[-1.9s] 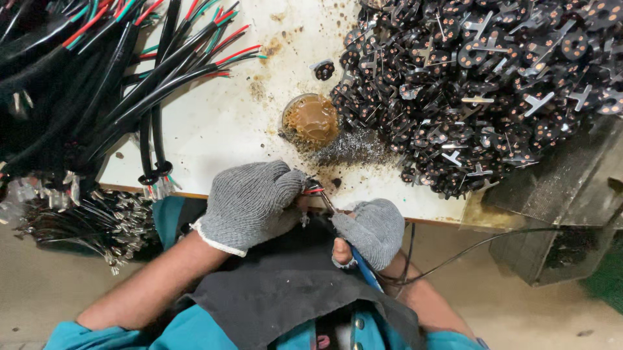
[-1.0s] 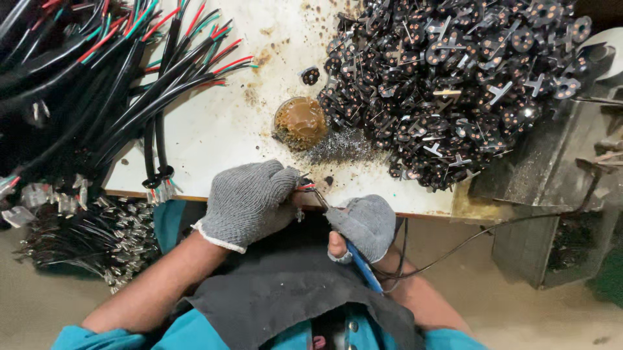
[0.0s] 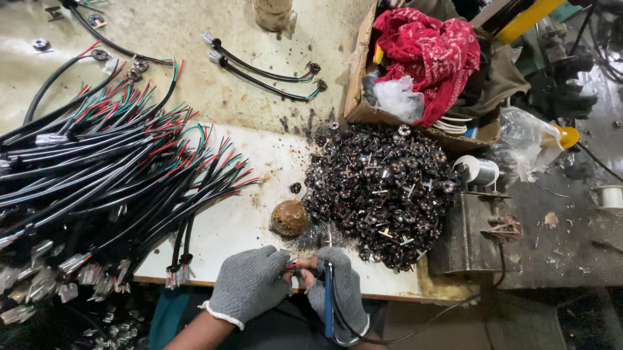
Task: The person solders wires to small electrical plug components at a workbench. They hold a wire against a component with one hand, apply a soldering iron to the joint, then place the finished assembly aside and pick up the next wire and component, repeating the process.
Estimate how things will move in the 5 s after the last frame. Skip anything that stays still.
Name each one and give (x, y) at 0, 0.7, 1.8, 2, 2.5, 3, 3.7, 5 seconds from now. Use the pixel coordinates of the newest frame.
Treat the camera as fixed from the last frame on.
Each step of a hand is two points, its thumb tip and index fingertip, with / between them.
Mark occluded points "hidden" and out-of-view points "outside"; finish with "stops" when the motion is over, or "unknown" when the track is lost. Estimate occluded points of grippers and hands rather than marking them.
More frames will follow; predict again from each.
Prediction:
blue-handled soldering iron: (329, 284) (328, 282) (341, 292) (341, 298) (340, 301) (334, 291) (337, 286) (328, 287)
black cable with round contact disc attached: (291, 268) (292, 268) (282, 277) (281, 282) (279, 287) (282, 277) (248, 227) (253, 211)
left hand: (288, 276)/(279, 271) (288, 274)/(280, 268) (283, 283)/(278, 286) (289, 291)/(281, 294) (289, 305)/(286, 296) (292, 291)/(282, 286) (268, 233)/(255, 235) (267, 216)/(257, 217)
right hand: (303, 270)/(314, 258) (304, 268)/(321, 252) (298, 294)/(316, 274) (297, 296)/(308, 284) (302, 298)/(327, 278) (297, 286)/(322, 265) (307, 270)/(314, 268) (301, 268)/(309, 265)

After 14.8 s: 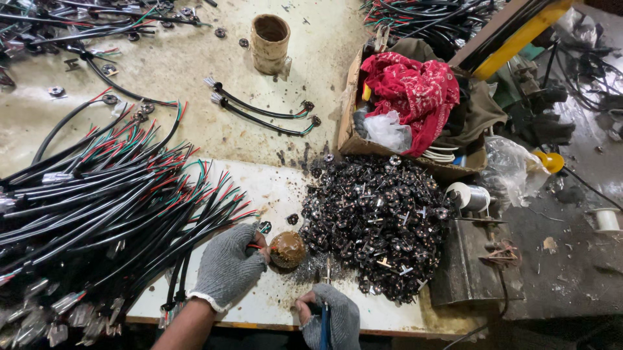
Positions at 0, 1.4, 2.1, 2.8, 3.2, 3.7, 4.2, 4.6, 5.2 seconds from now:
blue-handled soldering iron: (325, 311) (324, 312) (342, 348) (322, 329) (319, 329) (320, 331) outside outside outside
black cable with round contact disc attached: (255, 244) (255, 244) (281, 331) (281, 317) (280, 316) (283, 318) stops
left hand: (267, 252)/(259, 250) (266, 250)/(259, 250) outside (279, 328)/(272, 317) (280, 328)/(274, 310) (279, 325)/(276, 315) (283, 318)/(278, 311) (283, 324)/(278, 312) (287, 316)/(283, 307)
right hand: (300, 300)/(306, 300) (300, 300)/(309, 296) (301, 338)/(311, 311) (296, 317)/(300, 304) (289, 321)/(295, 305) (290, 326)/(296, 308) outside/(310, 317) outside/(309, 338) outside

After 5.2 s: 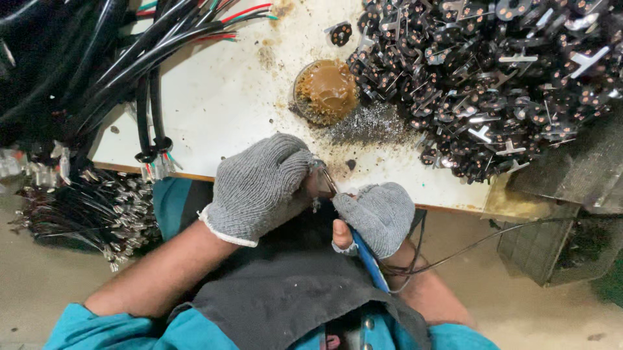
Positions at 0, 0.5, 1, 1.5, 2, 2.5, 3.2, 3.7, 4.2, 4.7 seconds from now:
blue-handled soldering iron: (354, 233) (360, 234) (358, 234) (362, 232) (351, 240) (353, 235) (457, 211) (409, 207) (383, 170) (369, 178)
small round black contact disc: hidden hidden hidden hidden hidden hidden hidden (367, 173) (351, 146) (346, 161)
left hand: (314, 173)/(310, 162) (314, 176)/(307, 164) (312, 187)/(310, 163) (314, 176)/(308, 165) (316, 175)/(309, 164) (314, 177)/(310, 165) (316, 173)/(308, 167) (314, 174)/(308, 165) (311, 171)/(304, 166) (311, 184)/(304, 166)
right hand: (338, 220)/(337, 202) (343, 223)/(338, 204) (346, 223)/(345, 205) (345, 220)/(343, 202) (337, 222)/(329, 211) (344, 222)/(336, 207) (430, 176)/(461, 181) (372, 182)/(387, 176) (352, 153)/(358, 145) (338, 170)/(351, 154)

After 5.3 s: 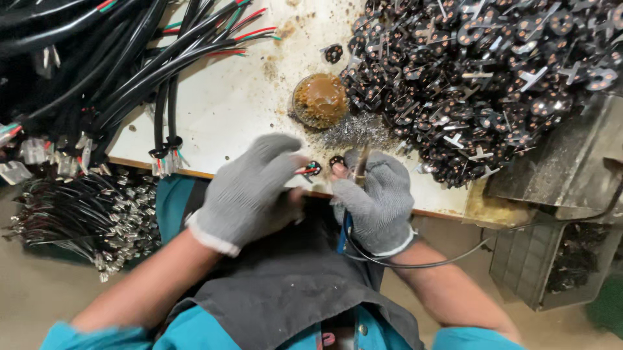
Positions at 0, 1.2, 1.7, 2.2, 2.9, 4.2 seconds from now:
blue-handled soldering iron: (352, 199) (358, 196) (408, 221) (387, 223) (372, 199) (366, 200)
small round black contact disc: (337, 162) (320, 172) stops
black cable with loose red and green leads: (172, 68) (138, 72) (284, 210) (286, 209) (252, 193) (253, 194)
left hand: (289, 191)/(292, 170) (153, 81)/(132, 72) (268, 228)/(266, 211) (320, 226)/(316, 202) (156, 242)/(161, 245) (158, 201)/(162, 202)
right hand: (332, 179)/(329, 180) (319, 185)/(339, 178) (353, 212)/(355, 205) (337, 211)/(335, 206) (321, 193)/(364, 179) (317, 192)/(357, 177)

